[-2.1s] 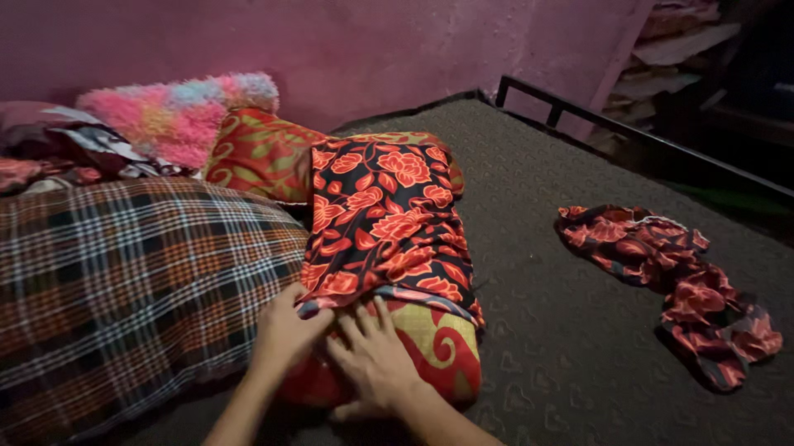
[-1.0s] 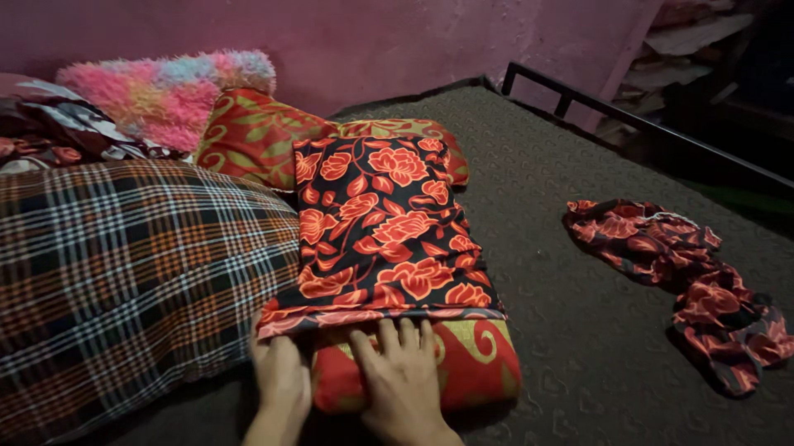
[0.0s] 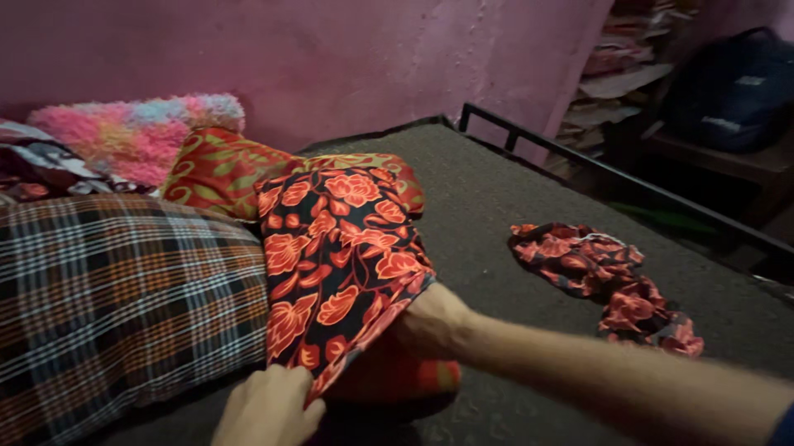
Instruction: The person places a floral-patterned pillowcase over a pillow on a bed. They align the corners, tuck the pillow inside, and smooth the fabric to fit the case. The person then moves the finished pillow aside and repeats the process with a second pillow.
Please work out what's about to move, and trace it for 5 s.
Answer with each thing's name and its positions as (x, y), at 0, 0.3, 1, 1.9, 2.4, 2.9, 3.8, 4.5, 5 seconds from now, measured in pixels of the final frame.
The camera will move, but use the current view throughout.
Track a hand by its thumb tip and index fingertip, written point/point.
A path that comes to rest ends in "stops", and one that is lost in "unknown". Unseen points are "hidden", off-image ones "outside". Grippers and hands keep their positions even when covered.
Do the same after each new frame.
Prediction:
black pillowcase with red flowers: (337, 258) (352, 259) (361, 271) (358, 293) (361, 273) (381, 231) (364, 299) (362, 305) (360, 305)
red pillow with gold leaf pattern: (395, 368) (419, 357) (442, 368) (444, 397) (446, 338) (431, 298) hidden hidden hidden
left hand: (315, 404)/(296, 394) (354, 407)/(334, 375) (423, 367)/(415, 339) (394, 421)/(406, 390) (420, 359)/(440, 286) (420, 279)/(414, 236) outside/(307, 389) outside (308, 357)/(271, 351)
right hand: (390, 327)/(356, 298) (497, 346)/(488, 324) (457, 331)/(442, 295) (479, 399)/(473, 384) (467, 298)/(461, 316) (471, 308)/(469, 306) (473, 388)/(463, 321) (474, 423)/(490, 419) (417, 317)/(442, 301)

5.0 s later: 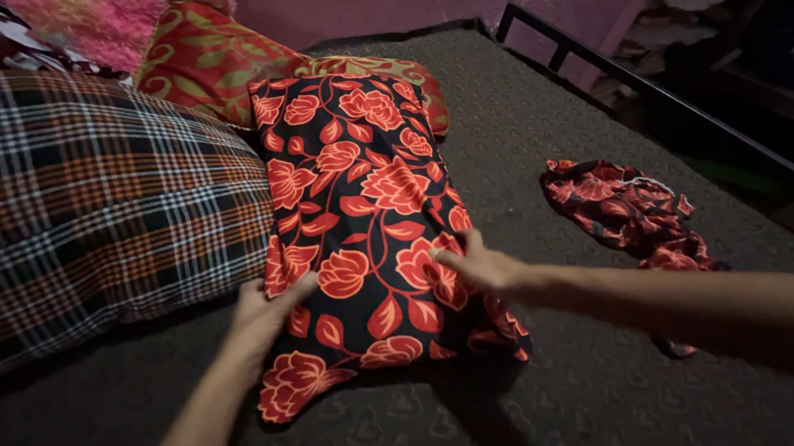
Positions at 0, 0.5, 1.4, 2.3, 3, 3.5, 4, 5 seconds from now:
black pillowcase with red flowers: (370, 229) (404, 136) (392, 239) (427, 262) (407, 278) (419, 280) (391, 276) (360, 260)
red pillow with gold leaf pattern: hidden hidden (256, 313) (335, 373) hidden hidden hidden hidden
left hand: (308, 281)/(269, 270) (460, 210)/(427, 118) (399, 366)/(421, 305) (274, 340)/(289, 284) (215, 372)/(220, 366) (311, 322)/(305, 283) (234, 303)/(235, 292) (198, 258)/(178, 262)
right hand: (434, 248)/(463, 233) (425, 248)/(433, 254) (442, 362)/(421, 352) (394, 430)/(447, 371) outside outside/(415, 438) outside/(354, 443) outside

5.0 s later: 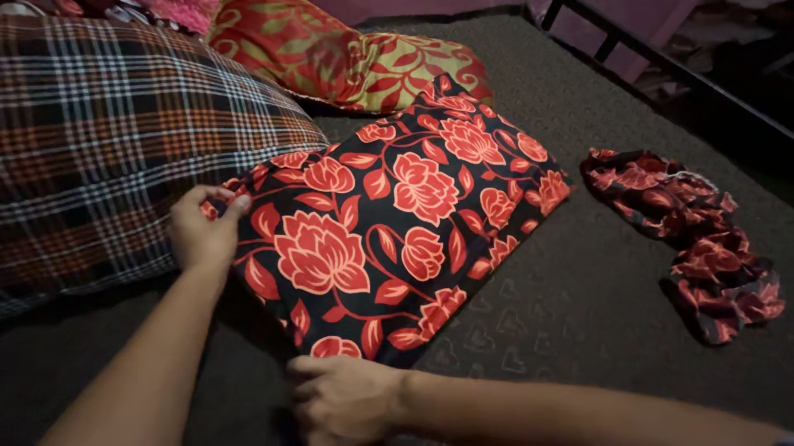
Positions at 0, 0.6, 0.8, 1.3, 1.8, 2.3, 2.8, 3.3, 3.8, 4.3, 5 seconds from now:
black pillowcase with red flowers: (395, 217) (396, 209) (435, 227) (465, 227) (455, 220) (476, 250) (489, 251) (472, 239) (477, 224) (467, 242) (483, 241)
left hand: (244, 203)/(226, 205) (253, 215)/(251, 209) (322, 327)/(311, 277) (378, 253)/(362, 212) (434, 220)/(365, 181) (437, 263)/(359, 242) (445, 249)/(444, 240) (446, 215)/(438, 193) (439, 211)/(445, 201) (426, 249)/(444, 257) (353, 104)/(365, 104)
right hand: (325, 440)/(331, 428) (376, 385)/(348, 367) (497, 392)/(499, 366) (577, 289)/(543, 273) (498, 191)/(522, 197) (524, 217)/(548, 228) (524, 270)/(531, 237) (477, 241)/(482, 205) (485, 208)/(495, 202) (456, 249)/(457, 227) (489, 342)/(490, 321)

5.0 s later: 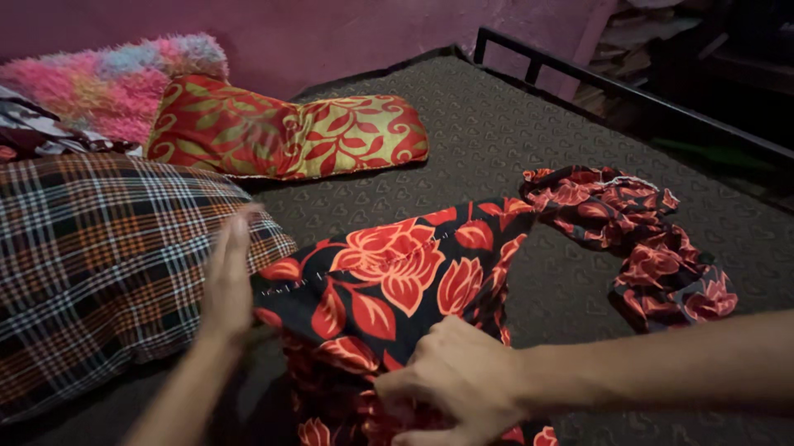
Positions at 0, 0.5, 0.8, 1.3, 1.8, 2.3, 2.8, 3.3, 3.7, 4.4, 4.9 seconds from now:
black pillowcase with red flowers: (397, 322) (407, 318) (409, 308) (412, 300) (406, 317) (402, 337) (399, 336) (405, 341) (401, 343) (403, 326) (407, 324)
left hand: (234, 214)/(262, 202) (300, 225)/(333, 224) (305, 249)/(337, 250) (317, 230)/(343, 237) (360, 268)/(330, 233) (298, 296)/(258, 269) (366, 287)/(363, 288) (404, 320)/(391, 337) (425, 353)/(406, 346) (227, 239)/(246, 228) (294, 221)/(336, 259)
right hand: (408, 443)/(415, 412) (312, 278)/(302, 227) (314, 272)/(311, 259) (337, 246)/(335, 237) (373, 207)/(376, 197) (449, 294)/(451, 253) (453, 265)/(460, 258) (467, 312)/(475, 299) (377, 246)/(376, 215) (374, 220)/(398, 248) (377, 249)/(395, 269)

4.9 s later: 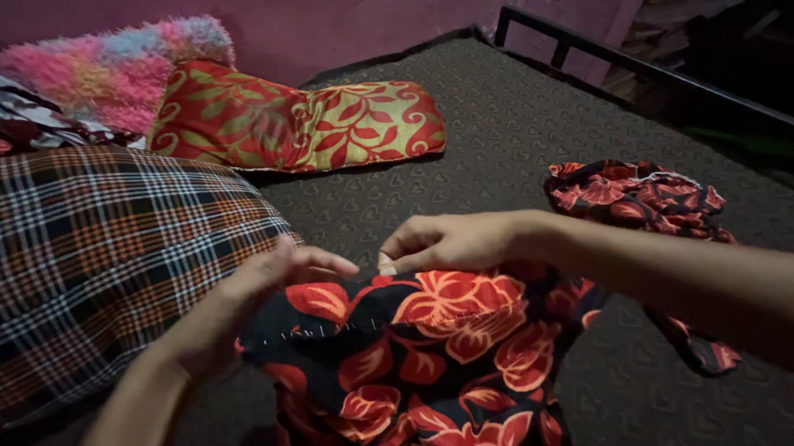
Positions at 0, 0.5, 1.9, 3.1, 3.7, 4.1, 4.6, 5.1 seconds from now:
black pillowcase with red flowers: (416, 359) (411, 347) (385, 378) (390, 337) (374, 255) (368, 271) (379, 283) (368, 291)
red pillow with gold leaf pattern: hidden hidden hidden hidden hidden (481, 418) (448, 436) outside
left hand: (287, 242)/(336, 282) (291, 276)/(329, 272) (317, 357)/(323, 355) (317, 338)/(282, 301) (376, 309)/(337, 268) (379, 415)/(321, 322) outside/(292, 392) (268, 432)/(266, 407)
right hand: (382, 271)/(402, 292) (419, 231)/(422, 244) (413, 357)/(416, 338) (431, 261)/(460, 251) (392, 277)/(397, 229) (434, 404)/(407, 301) outside outside

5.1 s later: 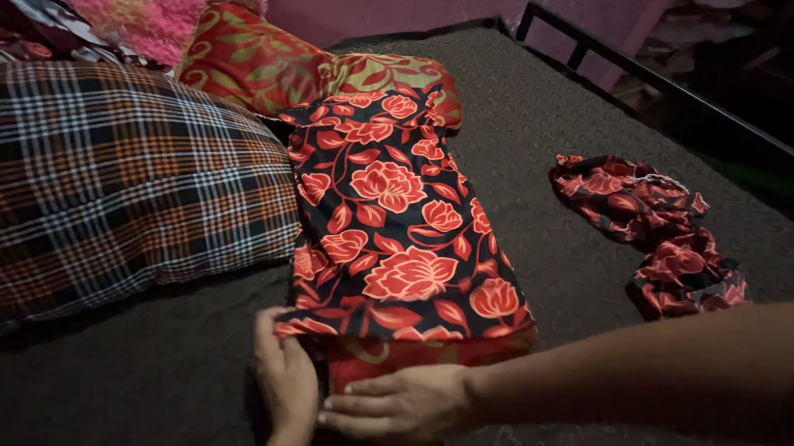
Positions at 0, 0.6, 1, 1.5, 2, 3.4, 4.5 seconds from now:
black pillowcase with red flowers: (391, 223) (378, 201) (376, 215) (403, 214) (406, 239) (396, 225) (409, 238)
red pillow with gold leaf pattern: (416, 359) (341, 312) (362, 352) (422, 350) hidden hidden hidden
left hand: (287, 332)/(286, 312) (283, 295)/(305, 315) (290, 353)/(289, 364) (380, 344)/(383, 329) (367, 425)/(368, 421) (299, 360)/(294, 312) (443, 381)/(449, 360)
right hand: (400, 435)/(330, 415) (362, 332)/(360, 290) (399, 374)/(366, 327) (476, 344)/(440, 342) (532, 423)/(509, 406) (526, 314)/(522, 270) (488, 367)/(465, 337)

